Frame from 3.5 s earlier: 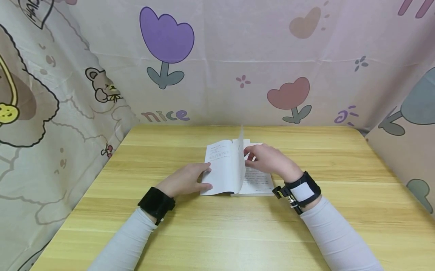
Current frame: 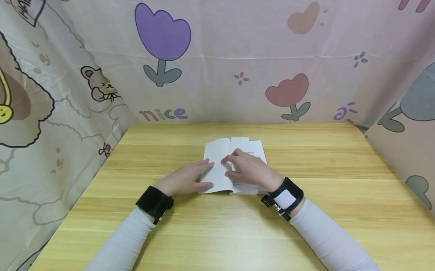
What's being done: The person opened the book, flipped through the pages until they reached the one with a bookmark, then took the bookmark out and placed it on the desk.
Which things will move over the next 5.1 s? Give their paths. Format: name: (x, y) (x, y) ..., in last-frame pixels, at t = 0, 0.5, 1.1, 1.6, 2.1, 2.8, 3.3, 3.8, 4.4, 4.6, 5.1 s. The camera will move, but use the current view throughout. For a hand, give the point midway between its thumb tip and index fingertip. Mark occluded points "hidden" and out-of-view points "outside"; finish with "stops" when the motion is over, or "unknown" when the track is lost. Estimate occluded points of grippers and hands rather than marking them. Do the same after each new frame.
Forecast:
right hand: (219, 170) (230, 167) (252, 164) (261, 167) (260, 165) (261, 161) (255, 154) (248, 149) (231, 157) (229, 160) (224, 168)

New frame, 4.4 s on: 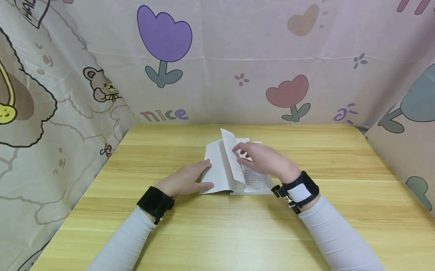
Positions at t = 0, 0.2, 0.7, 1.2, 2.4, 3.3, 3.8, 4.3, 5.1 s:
left hand: (207, 175) (207, 176) (206, 171) (195, 161) (209, 175) stops
right hand: (232, 158) (229, 160) (224, 168) (221, 169) (238, 166) (264, 167) (263, 167) (264, 165) (230, 154)

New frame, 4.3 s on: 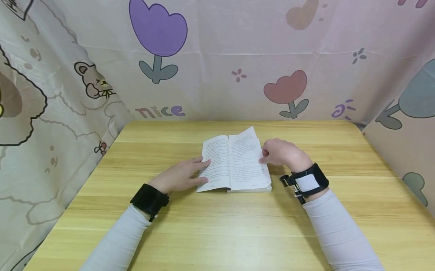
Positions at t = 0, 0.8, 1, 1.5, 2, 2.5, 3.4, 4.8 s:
right hand: (261, 163) (227, 152) (223, 158) (220, 167) (217, 164) (213, 168) (229, 152) (237, 141)

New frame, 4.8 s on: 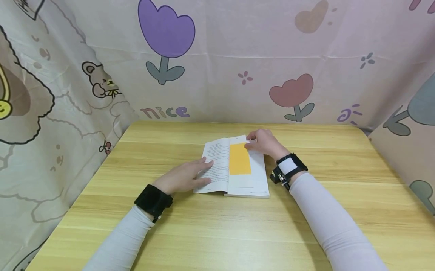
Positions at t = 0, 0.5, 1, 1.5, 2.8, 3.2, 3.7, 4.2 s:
yellow and white bookmark: (239, 160) (239, 159) (238, 159) (244, 157) (286, 153) (289, 155) stops
right hand: (242, 144) (240, 141) (238, 142) (246, 138) (286, 134) (291, 139) (290, 143) (289, 144)

